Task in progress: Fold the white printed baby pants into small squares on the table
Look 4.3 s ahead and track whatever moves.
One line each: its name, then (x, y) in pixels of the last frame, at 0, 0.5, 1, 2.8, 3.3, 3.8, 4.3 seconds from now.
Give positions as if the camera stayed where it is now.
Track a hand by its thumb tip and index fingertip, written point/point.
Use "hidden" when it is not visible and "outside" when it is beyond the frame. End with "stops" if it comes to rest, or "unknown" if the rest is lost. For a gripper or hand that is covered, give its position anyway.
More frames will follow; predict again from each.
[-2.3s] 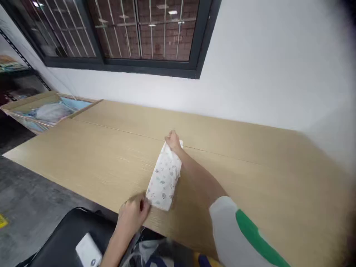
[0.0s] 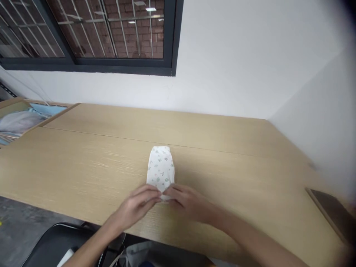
white printed baby pants: (161, 171) (161, 165) (162, 164) (161, 157) (162, 154) stops
left hand: (156, 200)/(161, 196) (161, 143)/(161, 147) (171, 194)/(164, 180) (154, 171)/(154, 160) (152, 154)/(151, 155) (164, 161)/(163, 147) (163, 165)/(155, 148)
right hand: (170, 199)/(161, 201) (168, 148)/(164, 149) (150, 181)/(142, 171) unknown

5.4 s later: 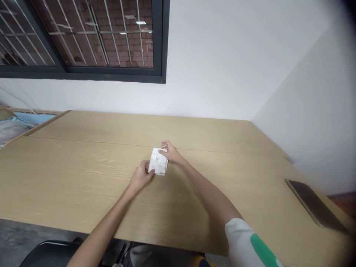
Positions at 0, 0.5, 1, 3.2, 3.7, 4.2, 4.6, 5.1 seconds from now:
white printed baby pants: (159, 162) (156, 163) (156, 163) outside (76, 263) (133, 210) (159, 197) (159, 187)
left hand: (153, 168)/(151, 163) (165, 185)/(162, 173) (166, 186)/(165, 171) unknown
right hand: (160, 150)/(161, 143) (150, 175)/(143, 169) (161, 159)/(156, 152) (66, 264)/(82, 244) (94, 251)/(98, 231) (171, 169)/(165, 164) (181, 153)/(178, 152) (177, 151)/(175, 151)

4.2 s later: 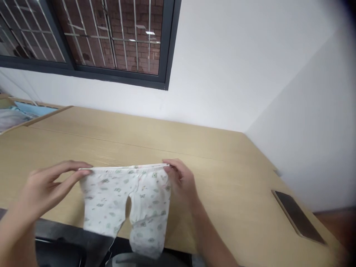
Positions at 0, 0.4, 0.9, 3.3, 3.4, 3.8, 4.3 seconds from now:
white printed baby pants: (128, 200) (152, 195) (152, 188) (155, 176) (155, 176) (154, 176) (152, 174)
right hand: (166, 167)/(161, 163) (177, 155)/(174, 154) (173, 154)/(171, 154) (172, 147)/(171, 146) (172, 147)/(171, 146) (172, 147)/(171, 146) (170, 143)/(169, 141)

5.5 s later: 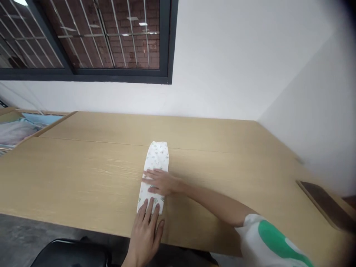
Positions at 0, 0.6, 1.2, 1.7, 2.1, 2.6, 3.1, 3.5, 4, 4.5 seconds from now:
white printed baby pants: (154, 177) (154, 177) (162, 189) (167, 185) (165, 176) (166, 175) (166, 175) (166, 175) (167, 175) (168, 172)
left hand: (159, 221)/(160, 205) (160, 221)/(164, 205) (156, 246)/(164, 230) (152, 210)/(158, 203) (157, 154)/(159, 157) (171, 203)/(168, 188) (174, 206)/(170, 187) (172, 205)/(168, 187) (156, 191)/(159, 187) (159, 189)/(158, 181)
right hand: (149, 191)/(142, 179) (154, 155)/(150, 148) (168, 249)/(162, 218) (180, 208)/(172, 208) (170, 157)/(168, 156) (155, 185)/(147, 172) (156, 177)/(151, 167) (163, 163)/(160, 152) (176, 203)/(170, 180) (177, 176)/(176, 177)

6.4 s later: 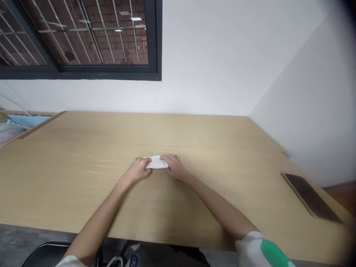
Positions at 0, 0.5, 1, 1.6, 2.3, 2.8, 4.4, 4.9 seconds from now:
white printed baby pants: (157, 162) (158, 160) (157, 158) (157, 158) (158, 159) (158, 159) (99, 247) (164, 199)
left hand: (150, 168)/(153, 161) (153, 162)/(151, 156) (168, 181)/(168, 169) (167, 180)/(166, 164) (151, 162)/(149, 164) (151, 161)/(150, 165) (64, 237)/(62, 227) (134, 157)/(133, 157)
right hand: (165, 166)/(160, 159) (160, 150)/(163, 142) (151, 170)/(145, 166) (160, 155)/(156, 148) (161, 153)/(160, 148) (161, 155)/(161, 151) (132, 207)/(136, 196) (188, 152)/(185, 148)

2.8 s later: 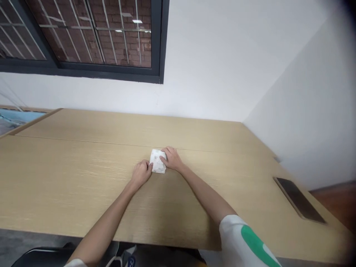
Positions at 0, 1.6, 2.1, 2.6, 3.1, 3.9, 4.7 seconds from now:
white printed baby pants: (158, 161) (103, 250) (167, 201) (160, 179) (158, 178) (150, 180) (144, 181)
left hand: (152, 163)/(150, 167) (66, 240)/(61, 230) (138, 158)/(136, 159) (148, 143)/(145, 144) (199, 208)/(188, 202) (164, 212)/(159, 226) (133, 209)/(130, 204)
right hand: (161, 157)/(161, 153) (137, 209)/(140, 197) (191, 155)/(188, 151) (175, 145)/(174, 145) (174, 146)/(175, 145) (159, 138)/(161, 135) (131, 154)/(132, 147)

